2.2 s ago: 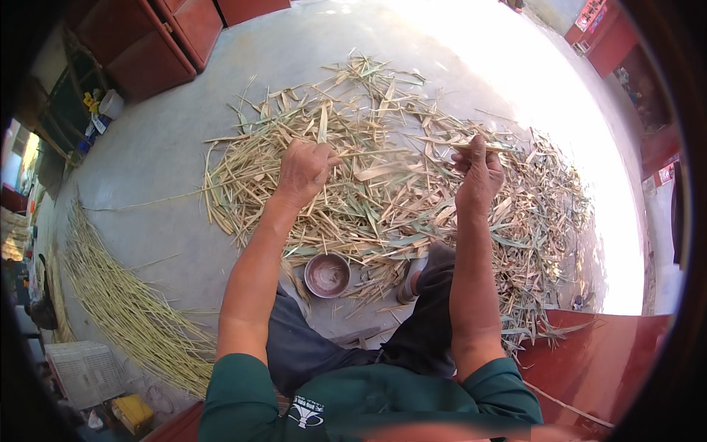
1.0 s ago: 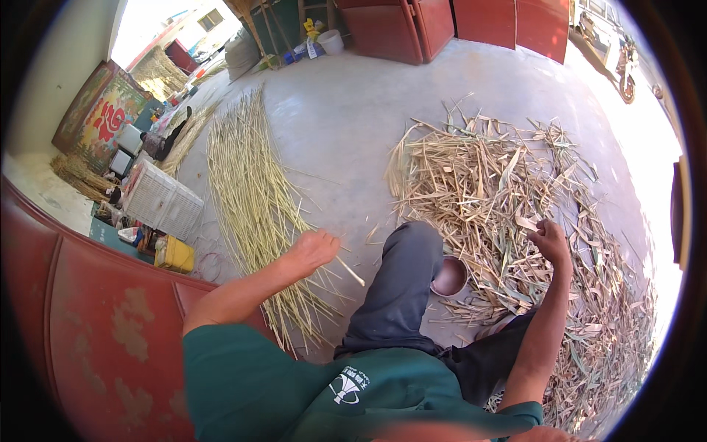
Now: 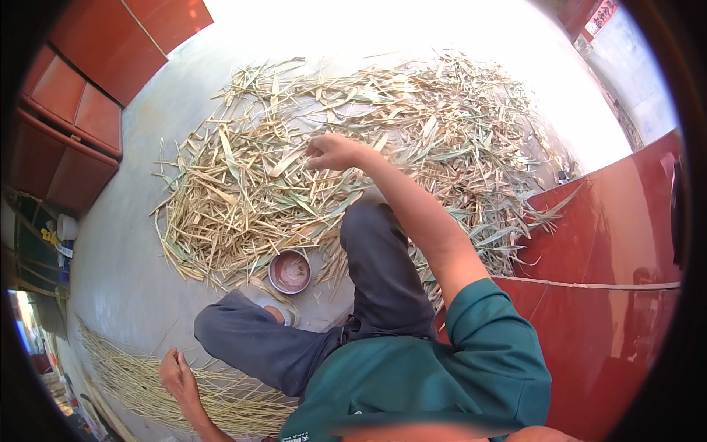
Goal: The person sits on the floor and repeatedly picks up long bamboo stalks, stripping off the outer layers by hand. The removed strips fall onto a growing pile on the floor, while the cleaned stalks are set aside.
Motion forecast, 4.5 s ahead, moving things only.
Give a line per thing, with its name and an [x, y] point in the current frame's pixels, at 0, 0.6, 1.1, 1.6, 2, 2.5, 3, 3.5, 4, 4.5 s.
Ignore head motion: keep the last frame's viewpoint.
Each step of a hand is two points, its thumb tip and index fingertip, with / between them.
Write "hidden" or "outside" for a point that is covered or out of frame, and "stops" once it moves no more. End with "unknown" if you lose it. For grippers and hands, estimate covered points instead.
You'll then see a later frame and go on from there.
long yellow bamboo stalk: hidden hidden hidden hidden hidden hidden hidden [318, 103] [318, 103] [338, 93]
left hand: [183, 358]/[176, 352] [261, 249]/[257, 238] [260, 260]/[255, 247] [266, 257]/[260, 247] [280, 241]/[273, 234] [259, 238]/[253, 233] [219, 327]/[212, 330] [254, 396]/[247, 397] [273, 428]/[272, 428] [226, 130]/[223, 106]
right hand: [309, 169]/[312, 157] [371, 197]/[370, 179] [347, 157]/[341, 139] [369, 144]/[369, 137] [448, 175]/[455, 177] [368, 109]/[369, 102] [359, 113]/[357, 105] [355, 92]/[354, 85] [361, 101]/[361, 100] [390, 98]/[384, 90]

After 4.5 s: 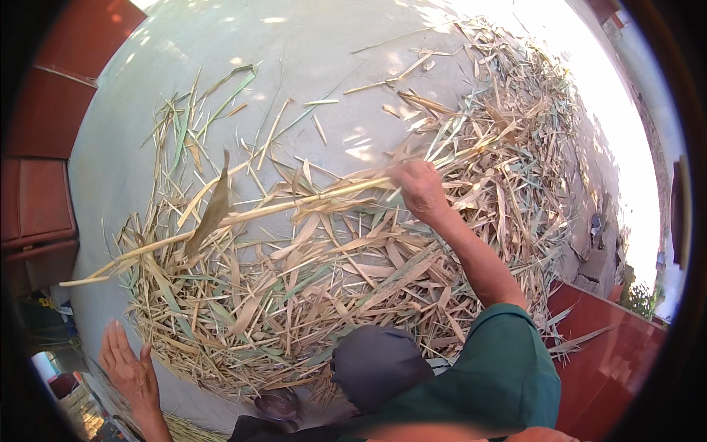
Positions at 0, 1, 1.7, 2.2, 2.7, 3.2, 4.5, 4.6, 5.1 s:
long yellow bamboo stalk: [293, 204] [288, 151] [299, 183] [309, 188] [316, 208] [320, 203] [321, 200] [321, 203] [320, 207]
bamboo stalk with dry sheaths: hidden hidden hidden hidden hidden hidden [523, 166] [531, 168] [535, 156]
left hand: [142, 351]/[117, 329] [173, 291]/[168, 296] [202, 306]/[198, 309] [208, 309]/[203, 314] [218, 321]/[216, 327] [224, 316]/[222, 322] [218, 328]/[217, 332] [220, 329]/[218, 332] [224, 328]/[222, 330]
right hand: [400, 186]/[389, 173] [452, 285]/[450, 277] [420, 174]/[427, 161] [486, 234]/[492, 236] [471, 190]/[468, 176] [490, 212]/[493, 218] [499, 180]/[494, 176] [486, 194]/[480, 187] [525, 150]/[518, 144]

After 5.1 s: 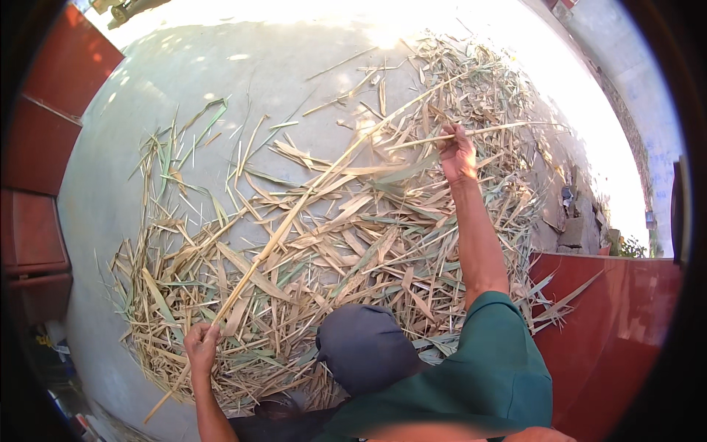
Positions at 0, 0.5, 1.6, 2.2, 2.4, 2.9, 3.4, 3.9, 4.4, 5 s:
long yellow bamboo stalk: [292, 215] [298, 208] [315, 231] [332, 242] [332, 240] [327, 237] [327, 245] [325, 250] [336, 258] [352, 273]
bamboo stalk with dry sheaths: [470, 133] [429, 83] [474, 90] [422, 70] [439, 69] [495, 96] [465, 104] [479, 118] [422, 148] [355, 169]
left hand: [215, 327]/[213, 330] [218, 325]/[217, 328] [241, 330]/[239, 336] [266, 349]/[263, 352] [264, 347]/[261, 350] [258, 341]/[256, 346] [261, 345]/[258, 349] [261, 345]/[258, 349] [276, 352]/[274, 357] [296, 370]/[292, 374]
right hand: [459, 129]/[451, 126] [413, 102]/[410, 102] [447, 78]/[446, 77] [382, 66]/[383, 64] [414, 71]/[413, 71] [480, 88]/[476, 87] [464, 99]/[459, 96] [464, 111]/[460, 110] [417, 114]/[413, 114] [345, 145]/[350, 150]

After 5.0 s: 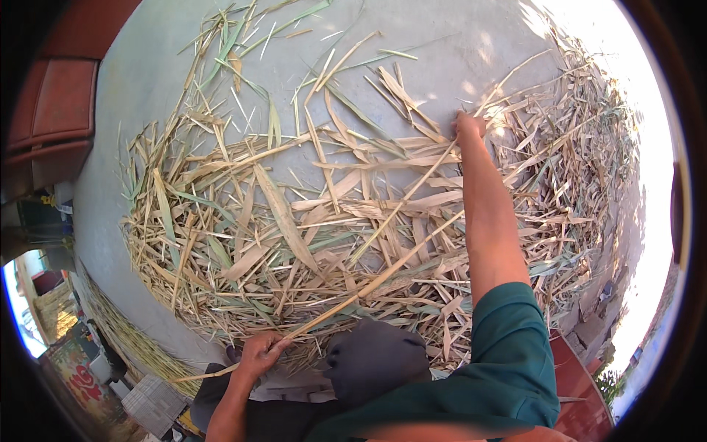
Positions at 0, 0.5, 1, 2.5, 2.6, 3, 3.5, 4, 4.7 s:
long yellow bamboo stalk: [398, 265] [350, 264] [221, 279] [222, 303] [222, 302] [228, 293] [195, 396] stops
bamboo stalk with dry sheaths: [455, 144] [381, 144] [191, 249] [208, 306] [204, 309] [256, 353] outside outside [219, 427]
left hand: [288, 344]/[282, 343] [261, 320]/[255, 315] [185, 304]/[181, 300] [190, 311]/[189, 308] [187, 311]/[187, 308] [155, 315]/[153, 313] [156, 418]/[144, 408] [154, 402]/[144, 402] [265, 346]/[266, 342]
right hand: [456, 112]/[459, 120] [369, 86]/[367, 91] [161, 219]/[162, 223] [199, 303]/[200, 309] [196, 304]/[197, 312] [244, 339]/[236, 331] outside/[184, 416] outside/[197, 437] outside

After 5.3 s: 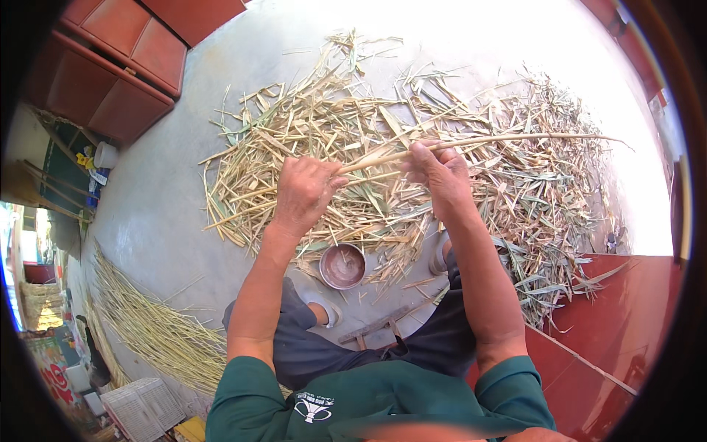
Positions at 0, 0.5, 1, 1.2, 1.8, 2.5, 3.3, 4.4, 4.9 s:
bamboo stalk with dry sheaths: [453, 144] [444, 141] [430, 141] [438, 134] [419, 140] [414, 157] [385, 150] [393, 156] [358, 146]
left hand: [345, 180]/[338, 163] [298, 142]/[298, 147] [361, 165]/[353, 158] [314, 164]/[306, 160] [344, 165]/[339, 164] [304, 137]/[295, 139] [347, 170]/[340, 164] [304, 141]/[290, 137] [325, 161]/[318, 158]
right hand: [418, 144]/[414, 147] [421, 141]/[418, 144] [402, 140]/[396, 144] [449, 124]/[443, 130] [433, 130]/[428, 129] [429, 143]/[426, 143] [407, 136]/[401, 140] [424, 137]/[421, 140] [425, 129]/[417, 135]

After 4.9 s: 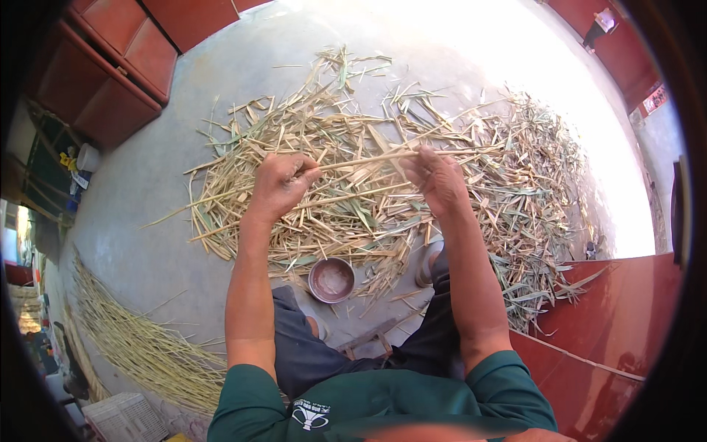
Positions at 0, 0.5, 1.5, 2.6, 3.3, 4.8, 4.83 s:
bamboo stalk with dry sheaths: [359, 161] [363, 164] [354, 162] [362, 165] [350, 161] [336, 185] [337, 184]
left hand: [328, 174]/[321, 171] [341, 173]/[336, 171] [318, 173]/[311, 172] [343, 177]/[340, 176] [337, 170]/[334, 173] [284, 149]/[285, 153] [273, 145]/[276, 151]
right hand: [422, 147]/[413, 153] [404, 149]/[393, 156] [412, 145]/[401, 154] [395, 156]/[389, 155] [497, 148]/[495, 147] [401, 156]/[394, 152] [404, 154]/[397, 150]

